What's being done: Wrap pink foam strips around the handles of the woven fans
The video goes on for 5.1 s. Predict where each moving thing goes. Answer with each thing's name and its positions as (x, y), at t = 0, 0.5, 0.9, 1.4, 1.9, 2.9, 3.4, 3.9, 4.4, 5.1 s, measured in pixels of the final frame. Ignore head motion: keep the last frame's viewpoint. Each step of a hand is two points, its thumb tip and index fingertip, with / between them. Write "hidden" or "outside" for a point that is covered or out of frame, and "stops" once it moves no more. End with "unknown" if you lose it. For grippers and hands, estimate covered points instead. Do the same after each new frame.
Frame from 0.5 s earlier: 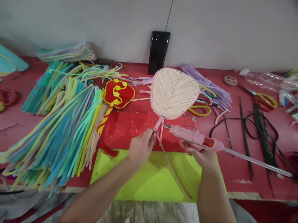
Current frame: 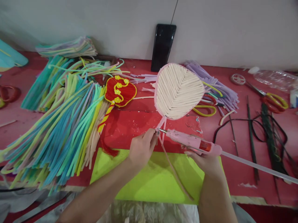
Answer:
cream woven fan with pink trim: (178, 92) (178, 91) (177, 90) (177, 90) (178, 91) (183, 92) (196, 94) (197, 85) (195, 83) (204, 83)
pink hot glue gun: (193, 143) (193, 143) (193, 143) (193, 142) (193, 142) (194, 143) (195, 143) (197, 144) (197, 144) (225, 128)
left hand: (155, 135)/(155, 140) (155, 135)/(156, 138) (155, 135)/(155, 136) (155, 134)/(154, 135) (155, 134)/(156, 139) (156, 134)/(156, 142) (157, 132)/(156, 144) (160, 130)/(157, 143) (160, 130)/(157, 141) (157, 130)/(154, 143)
right hand: (183, 149)/(185, 148) (182, 149)/(185, 146) (182, 149)/(184, 147) (182, 149)/(185, 148) (183, 148)/(185, 147) (183, 150)/(184, 147) (184, 149)/(184, 147) (184, 150)/(186, 148) (185, 149)/(187, 148) (217, 140)/(221, 129)

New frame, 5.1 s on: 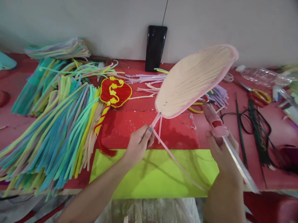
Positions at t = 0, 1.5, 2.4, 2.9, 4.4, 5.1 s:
cream woven fan with pink trim: (193, 82) (197, 101) (203, 101) stops
pink hot glue gun: (216, 123) (209, 133) stops
left hand: (153, 128)/(150, 141) (155, 133)/(155, 130) (155, 132)/(156, 131) (158, 133)/(156, 129) (157, 133)/(158, 133) (155, 132)/(156, 128)
right hand: (209, 134)/(212, 125) (175, 117)/(179, 124) (178, 120)/(181, 130) stops

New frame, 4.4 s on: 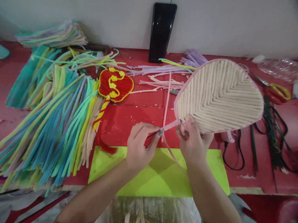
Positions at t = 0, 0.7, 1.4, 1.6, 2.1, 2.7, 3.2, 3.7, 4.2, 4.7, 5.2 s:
cream woven fan with pink trim: (218, 97) (220, 96) (220, 95) (221, 95) (219, 85) (211, 86) (212, 93) (214, 94) stops
left hand: (159, 132)/(160, 132) (157, 131)/(158, 127) (156, 131)/(160, 127) (155, 131)/(158, 126) (157, 133)/(159, 128) (155, 137)/(158, 132) (163, 137)/(164, 127) (163, 136)/(167, 129) (162, 135)/(166, 128) (162, 136)/(167, 129) (163, 135)/(167, 130)
right hand: (187, 117)/(188, 127) (186, 118)/(188, 129) (185, 118)/(188, 128) (184, 118)/(187, 127) (186, 117)/(185, 127) (185, 118)/(180, 125) (187, 117)/(185, 126) (188, 116)/(185, 125) (187, 115)/(185, 125) (188, 116)/(184, 124) (186, 117)/(183, 115)

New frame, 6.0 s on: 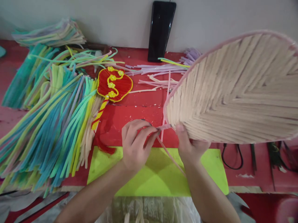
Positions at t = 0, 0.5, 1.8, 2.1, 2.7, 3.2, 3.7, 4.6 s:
cream woven fan with pink trim: (233, 92) (233, 90) (231, 95) (234, 90) (222, 94) (203, 97) (203, 97) (199, 100)
left hand: (154, 131)/(156, 130) (157, 132)/(158, 134) (154, 134)/(157, 136) (156, 136)/(159, 138) (151, 140)/(159, 138) (151, 136)/(160, 132) (153, 142)/(162, 137) (155, 142)/(169, 132)
right hand: (174, 126)/(176, 121) (174, 126)/(178, 121) (176, 126)/(178, 122) (178, 123)/(179, 121) (183, 123)/(179, 121) (184, 120)/(180, 124) (184, 120)/(181, 125) (182, 120)/(179, 124)

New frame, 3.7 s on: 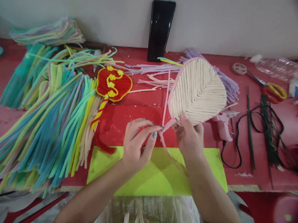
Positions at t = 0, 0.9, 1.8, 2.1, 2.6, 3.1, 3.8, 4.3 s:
cream woven fan with pink trim: (197, 93) (193, 96) (192, 96) (200, 94) (202, 92) stops
left hand: (153, 134)/(160, 129) (154, 134)/(167, 126) (153, 132)/(165, 126) (153, 129)/(160, 127) (158, 130)/(160, 129) (158, 132)/(160, 130) (156, 131)/(160, 130) (156, 130)/(160, 130)
right hand: (181, 114)/(178, 119) (178, 115)/(177, 119) (176, 116)/(175, 118) (180, 115)/(175, 115) (176, 117)/(175, 114) (176, 117)/(175, 114) (176, 117)/(174, 114) (176, 117)/(173, 117)

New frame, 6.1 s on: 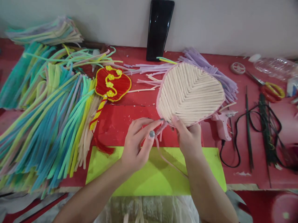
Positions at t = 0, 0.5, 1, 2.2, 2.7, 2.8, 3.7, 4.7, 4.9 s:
cream woven fan with pink trim: (189, 95) (195, 94) (196, 94) (201, 96) (206, 89) (202, 87) (196, 93) (186, 107) (187, 107)
left hand: (151, 134)/(163, 123) (149, 133)/(162, 129) (146, 132)/(157, 129) (155, 131)/(156, 130) (152, 129)/(152, 137) (154, 130)/(152, 137) (143, 127)/(148, 127) (160, 140)/(159, 139) (163, 143)/(159, 140)

